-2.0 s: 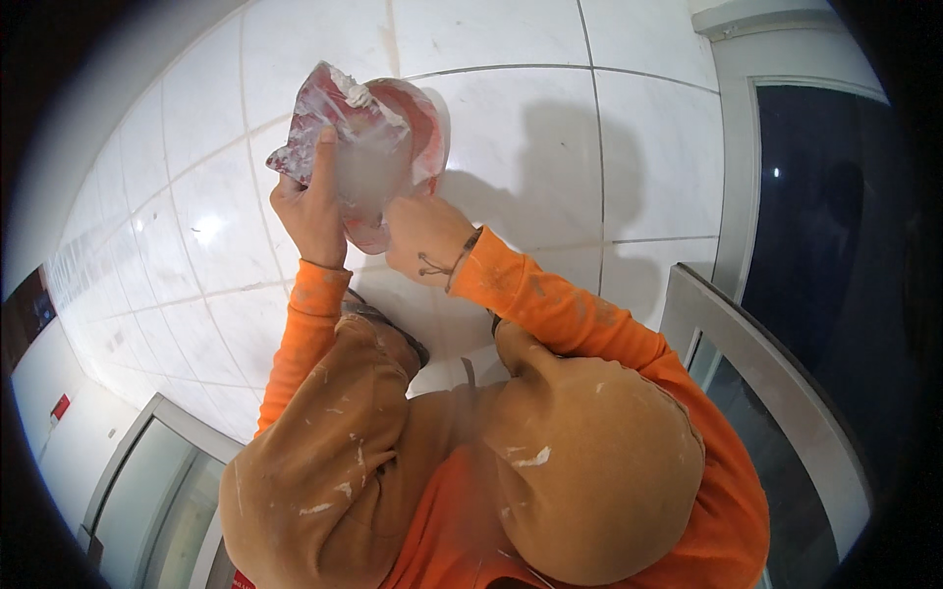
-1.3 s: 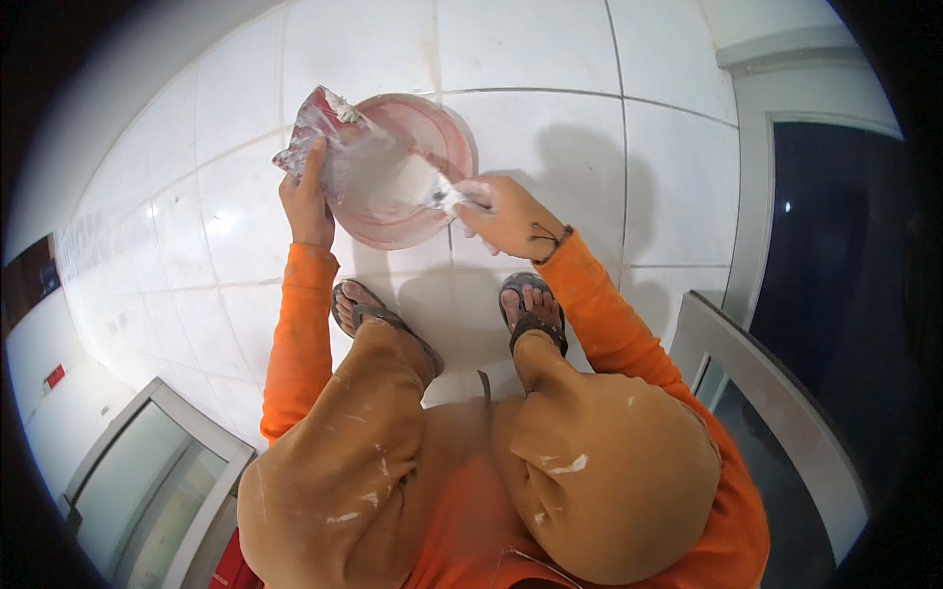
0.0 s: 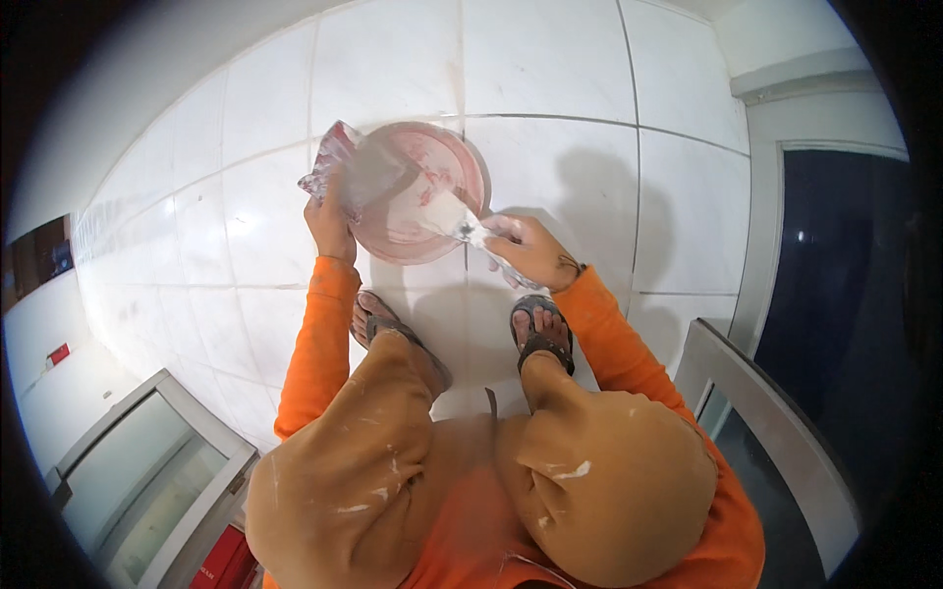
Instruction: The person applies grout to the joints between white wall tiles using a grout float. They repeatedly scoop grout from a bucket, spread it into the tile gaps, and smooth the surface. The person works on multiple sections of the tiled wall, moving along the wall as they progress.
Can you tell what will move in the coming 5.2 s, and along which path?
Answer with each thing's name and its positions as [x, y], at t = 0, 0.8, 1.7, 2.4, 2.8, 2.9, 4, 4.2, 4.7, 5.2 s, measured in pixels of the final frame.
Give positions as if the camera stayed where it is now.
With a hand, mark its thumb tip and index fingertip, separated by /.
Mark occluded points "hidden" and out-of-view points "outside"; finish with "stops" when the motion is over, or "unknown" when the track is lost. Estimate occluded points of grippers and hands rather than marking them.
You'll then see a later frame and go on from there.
grout-smeared red rubber float: [334, 159] [366, 241] [466, 188] outside outside [507, 7] outside [509, 2] [588, 6] [518, 17]
grout-covered putty knife: [469, 228] [440, 226] hidden [442, 212] stops
left hand: [334, 171]/[341, 168] [335, 225]/[362, 209] [449, 231]/[462, 225] [376, 77]/[366, 66] [411, 38]/[379, 34] stops
right hand: [486, 242]/[475, 236] [478, 235]/[445, 225] [456, 217]/[449, 198] outside [517, 8]/outside [522, 27]/[507, 9] outside/[495, 5] outside/[512, 6] [620, 17]/[588, 3] [539, 32]/[515, 12]

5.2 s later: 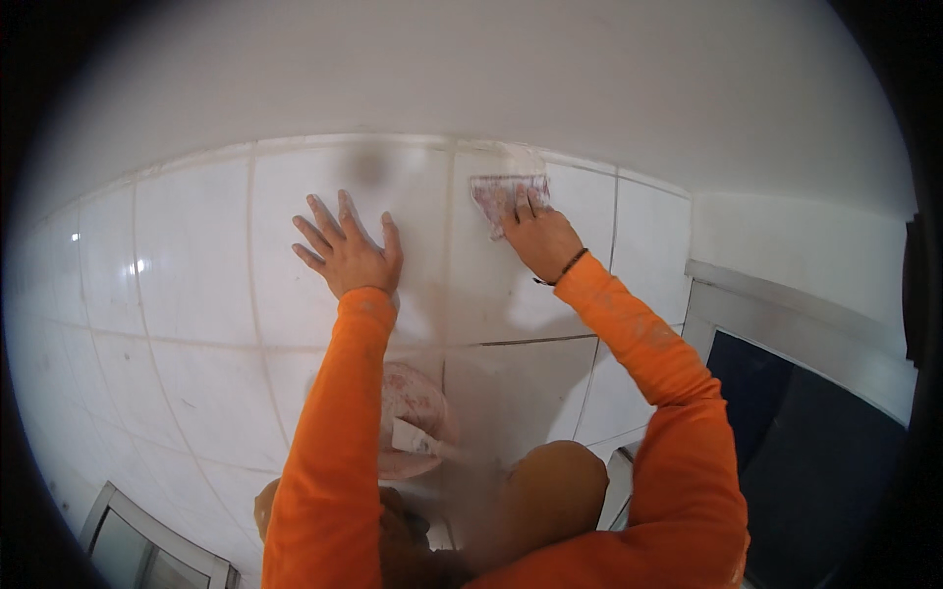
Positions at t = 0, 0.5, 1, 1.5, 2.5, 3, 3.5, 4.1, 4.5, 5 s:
grout-smeared red rubber float: [508, 199] [492, 181] [611, 200] [596, 205] [663, 211] [668, 202] [655, 236] [706, 206] [672, 203] [699, 208]
right hand: [529, 224]/[507, 192] [521, 192]/[485, 193] [637, 220]/[610, 194] [620, 235]/[604, 204] [676, 233]/[667, 203] [667, 230]/[671, 204] [671, 259]/[670, 248] [694, 209]/[705, 207] [674, 214]/[678, 201] [690, 216]/[695, 204]

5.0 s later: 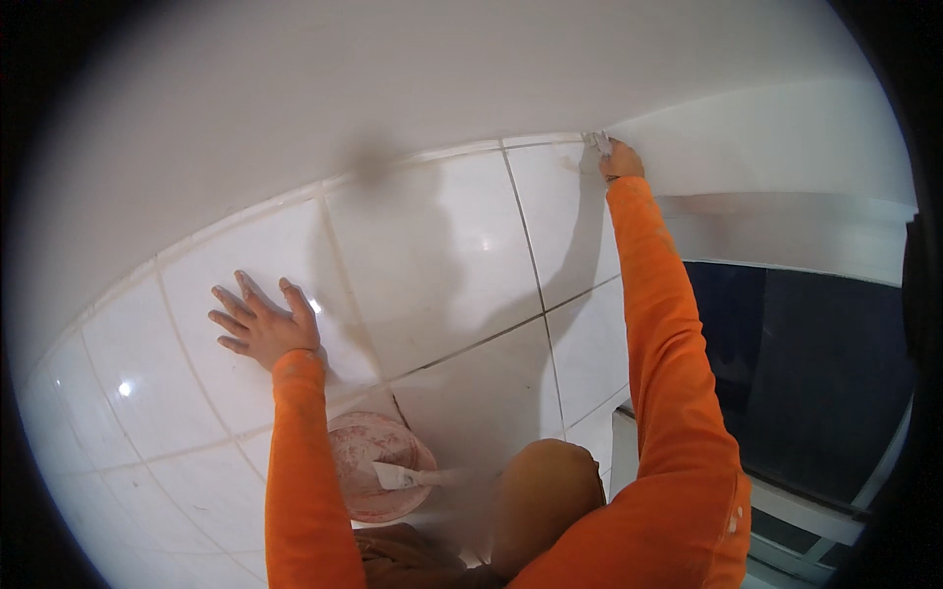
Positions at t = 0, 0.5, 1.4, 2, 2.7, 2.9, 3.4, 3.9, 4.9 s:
grout-smeared red rubber float: [603, 144] [602, 144] [560, 152] [539, 154] [540, 175] [576, 162] [531, 155] [537, 153] [525, 157]
right hand: [595, 156]/[597, 142] [603, 154]/[601, 138] [559, 166]/[557, 146] [541, 170]/[540, 150] [556, 202]/[535, 170] [584, 182]/[567, 157] [539, 173]/[531, 155] [559, 175]/[526, 147] [529, 172]/[518, 148]

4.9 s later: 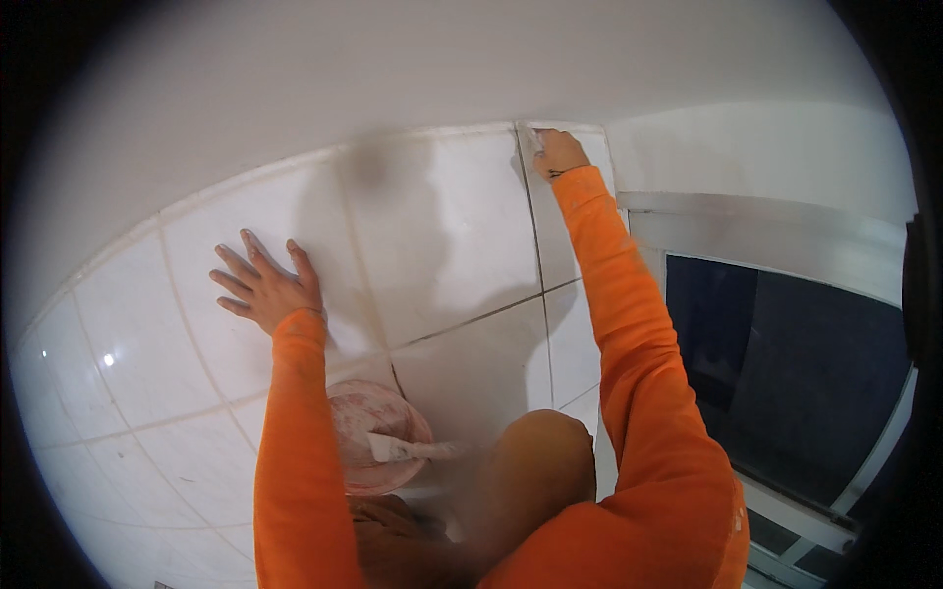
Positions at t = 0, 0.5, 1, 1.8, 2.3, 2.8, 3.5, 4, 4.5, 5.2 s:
grout-smeared red rubber float: [536, 141] [530, 134] [521, 151] [531, 144] [589, 136] [512, 136] [500, 191] [477, 160] [525, 137] [422, 158]
right hand: [539, 157]/[530, 132] [551, 155]/[520, 129] [537, 179]/[512, 149] [557, 161]/[548, 135] [594, 147]/[595, 128] [516, 154]/[516, 139] [528, 200]/[490, 178] [489, 185]/[462, 157] [530, 153]/[527, 132] [437, 175]/[428, 150]

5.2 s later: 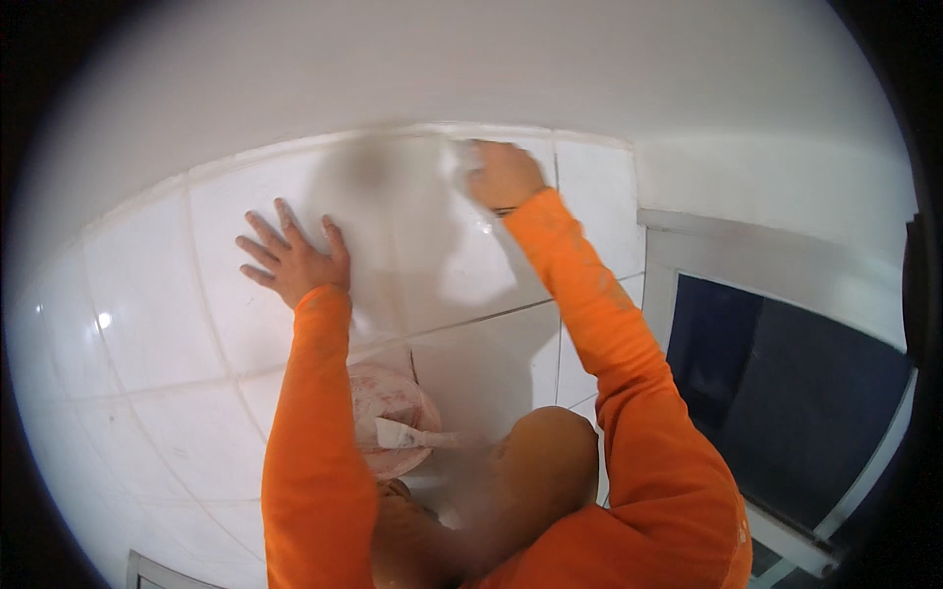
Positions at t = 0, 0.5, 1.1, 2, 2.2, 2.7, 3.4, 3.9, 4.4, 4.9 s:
grout-smeared red rubber float: [466, 155] [402, 146] [448, 155] [507, 142] [457, 140] [407, 146] [410, 143] [397, 170] [430, 302] [439, 229]
right hand: [478, 173]/[472, 148] [424, 177]/[414, 148] [454, 187]/[426, 153] [502, 160]/[505, 133] [459, 164]/[460, 136] [419, 167]/[414, 143] [426, 156]/[414, 138] [416, 186]/[386, 172] [460, 294]/[423, 292] [468, 251]/[430, 249]

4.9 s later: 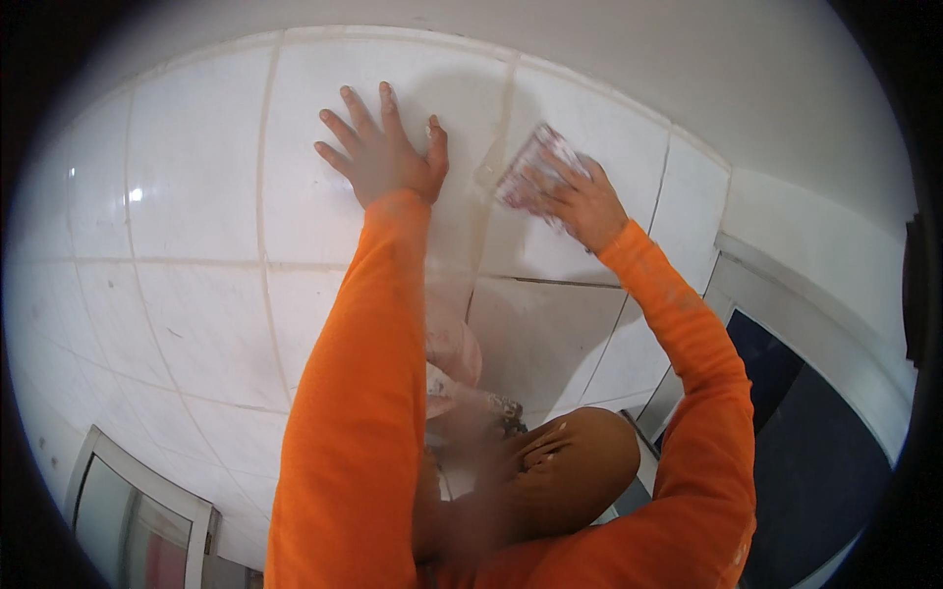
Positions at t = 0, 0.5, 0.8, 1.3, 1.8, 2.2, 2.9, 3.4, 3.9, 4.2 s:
grout-smeared red rubber float: [541, 175] [499, 106] [508, 233] [576, 211] [685, 190] [677, 161] [683, 160] [654, 222] [662, 169] [660, 200]
left hand: [433, 122]/[381, 88] [410, 115]/[383, 84] [395, 129]/[382, 83] [404, 115]/[376, 83] unknown
right hand: [561, 208]/[527, 192] [543, 141]/[497, 113] [519, 252]/[483, 241] [575, 215]/[564, 200] [683, 186]/[691, 184] [670, 166]/[680, 163] [691, 175]/[676, 148] [672, 247]/[659, 223] [672, 203]/[653, 168] [689, 230]/[665, 196]

